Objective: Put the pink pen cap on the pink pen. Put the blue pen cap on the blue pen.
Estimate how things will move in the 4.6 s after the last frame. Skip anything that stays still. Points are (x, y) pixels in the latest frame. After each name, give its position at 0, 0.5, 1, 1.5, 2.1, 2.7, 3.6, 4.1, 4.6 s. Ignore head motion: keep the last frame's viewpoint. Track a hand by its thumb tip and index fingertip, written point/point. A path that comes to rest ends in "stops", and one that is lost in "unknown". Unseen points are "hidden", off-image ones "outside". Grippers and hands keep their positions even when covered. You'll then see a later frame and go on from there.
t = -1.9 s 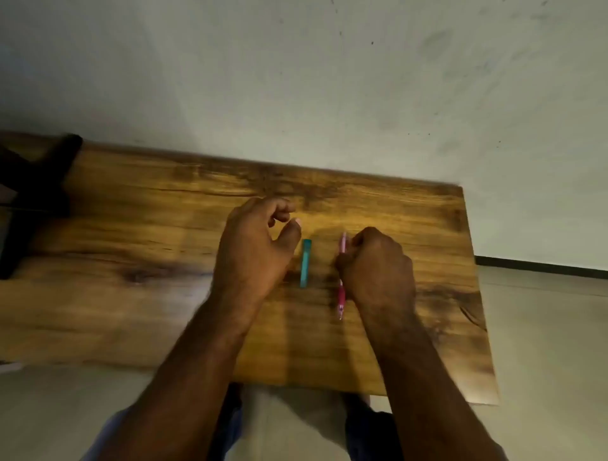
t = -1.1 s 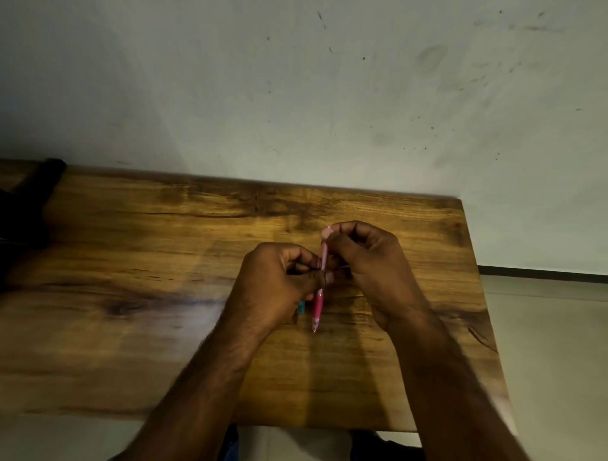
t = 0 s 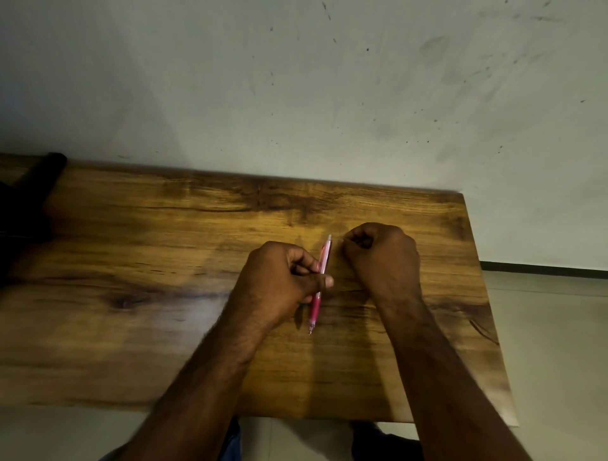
pink mechanical pencil: (320, 284) (319, 287) (322, 289) (322, 294) (325, 294) (341, 286) stops
teal pencil lead case: (314, 294) (314, 294) (314, 294) (314, 294) (314, 294) (314, 294) (297, 272) (265, 274) (260, 275)
left hand: (328, 280)/(320, 275) (329, 283)/(321, 278) (333, 285)/(324, 279) (332, 290)/(323, 283) (334, 287)/(324, 280) (315, 257)/(297, 256) (310, 268)/(304, 250) (285, 266)/(283, 251) (282, 260)/(281, 243)
right hand: (344, 237)/(346, 238) (355, 216)/(358, 230) (334, 228)/(336, 243) (361, 235)/(367, 245) (348, 252)/(350, 253) (333, 303)/(344, 278) (318, 244)/(324, 242) (313, 247)/(319, 243) (302, 269)/(296, 260)

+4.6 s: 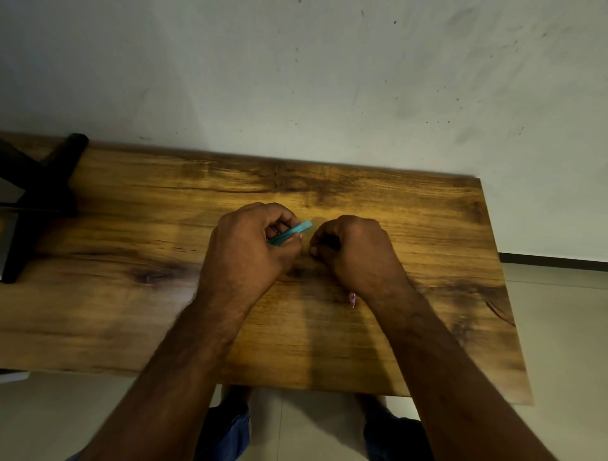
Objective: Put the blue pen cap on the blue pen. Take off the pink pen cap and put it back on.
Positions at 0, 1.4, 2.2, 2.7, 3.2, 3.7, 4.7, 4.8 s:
pink mechanical pencil: (352, 298) (352, 298) (352, 298) (352, 298) (352, 298) (357, 261) (313, 212) (312, 212)
teal pencil lead case: (290, 233) (298, 225) hidden hidden hidden hidden (321, 232) (321, 232)
thin pencil lead: hidden (348, 214) (346, 226) (365, 203) (380, 204) (399, 201) (370, 190) (370, 190)
left hand: (299, 236)/(298, 220) (309, 228)/(305, 215) (339, 230)/(337, 221) (349, 214)/(349, 206) (381, 221)/(365, 212) (367, 255)/(353, 262) (320, 217)/(316, 204) (320, 219)/(317, 206)
right hand: (316, 248)/(311, 239) (365, 225)/(363, 204) (358, 226)/(363, 188) (361, 214)/(358, 213) (397, 202)/(392, 204) (417, 196)/(410, 200) (387, 184)/(382, 187) (386, 184)/(381, 187)

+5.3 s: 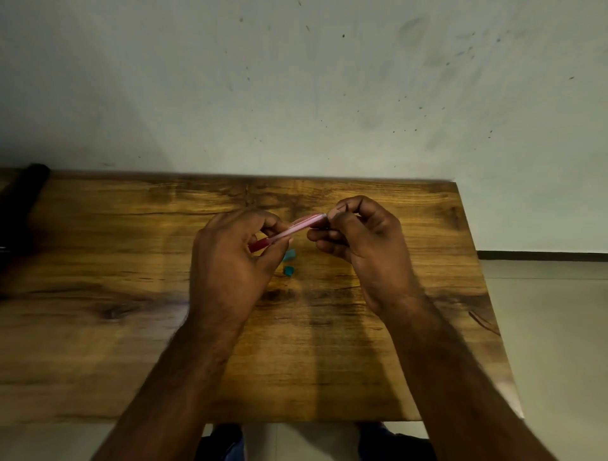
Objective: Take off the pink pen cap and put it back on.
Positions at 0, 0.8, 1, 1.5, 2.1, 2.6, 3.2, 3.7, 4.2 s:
small pencil eraser plug: (355, 244) (355, 244) (355, 244) (355, 244) (353, 243) (329, 218) (326, 222) (326, 222) (325, 227)
left hand: (289, 240)/(284, 224) (289, 239)/(282, 228) (290, 241)/(285, 229) (290, 241)/(283, 229) (291, 241)/(284, 229) (290, 242)/(285, 230) (289, 244)/(284, 232) (292, 242)/(287, 233) (293, 247)/(286, 237)
right hand: (335, 212)/(329, 216) (344, 198)/(329, 214) (336, 204)/(325, 219) (379, 205)/(373, 213) (354, 240)/(354, 242) (338, 220)/(336, 215) (331, 223)/(329, 216) (344, 217)/(343, 205) (344, 243)/(337, 229)

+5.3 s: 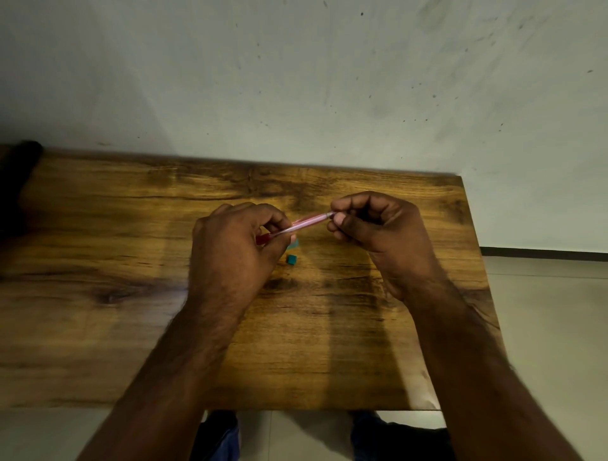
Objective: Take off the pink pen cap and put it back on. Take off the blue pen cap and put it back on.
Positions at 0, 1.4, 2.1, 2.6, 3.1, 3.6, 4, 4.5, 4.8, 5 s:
pink mechanical pencil: (286, 230) (328, 253) stops
teal pencil lead case: (293, 244) (293, 244) (293, 244) (277, 247) (293, 232) (292, 230) (292, 231) (295, 237) (281, 245) (281, 245)
small teal case cap: (292, 259) (292, 259) hidden hidden hidden (318, 219) (318, 227) (315, 225) (287, 230) (281, 228)
translucent pink pencil cap: (333, 214) (326, 208) (321, 212) stops
left hand: (295, 233)/(290, 223) (289, 221)/(283, 220) (270, 216)/(273, 219) (285, 251)/(279, 235) (298, 237)/(294, 224) (300, 237)/(296, 221) (297, 233)/(294, 220) (299, 240)/(296, 229) (289, 244)/(278, 241) (295, 243)/(276, 239)
right hand: (340, 220)/(337, 204) (325, 235)/(331, 227) (281, 258)/(292, 247) (325, 218)/(329, 213) (324, 219)/(327, 216) (326, 217)/(328, 215) (325, 224)/(324, 222) (324, 220)/(325, 208) (318, 237)/(322, 211) (319, 239)/(323, 210)

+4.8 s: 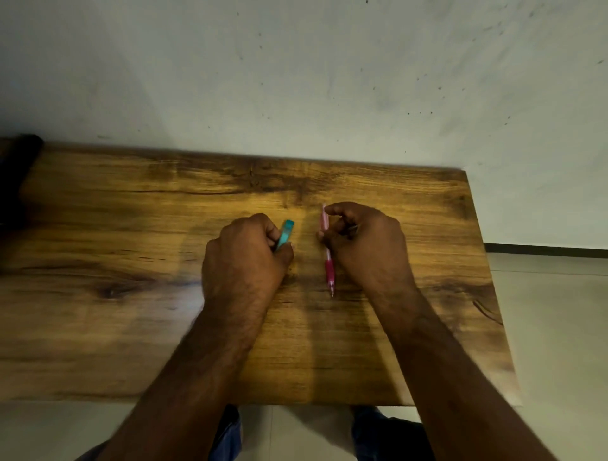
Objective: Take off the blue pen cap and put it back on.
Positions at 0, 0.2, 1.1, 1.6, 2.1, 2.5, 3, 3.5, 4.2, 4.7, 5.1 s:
pink mechanical pencil: (329, 252) (329, 251) (377, 210) (384, 213) (381, 212) (376, 213) (373, 214) (373, 214) (370, 214) stops
translucent pink pencil cap: (324, 207) (324, 208) (427, 188) (435, 203) (431, 201) (426, 201) (422, 201) (422, 203) (419, 198) (418, 195) (415, 199)
left hand: (291, 239)/(280, 236) (297, 238)/(279, 234) (294, 228)/(280, 224) (296, 225)/(285, 225) (299, 222)/(291, 224) (300, 223)/(291, 224) (301, 223)/(292, 219) (303, 224)/(293, 221) (303, 230)/(294, 219) stops
right hand: (321, 232)/(325, 206) (321, 234)/(326, 204) (432, 182)/(397, 196) (440, 194)/(408, 208) (436, 195)/(404, 211) (432, 195)/(401, 211) (429, 193)/(400, 212) (428, 193)/(400, 213) (426, 190)/(395, 211) stops

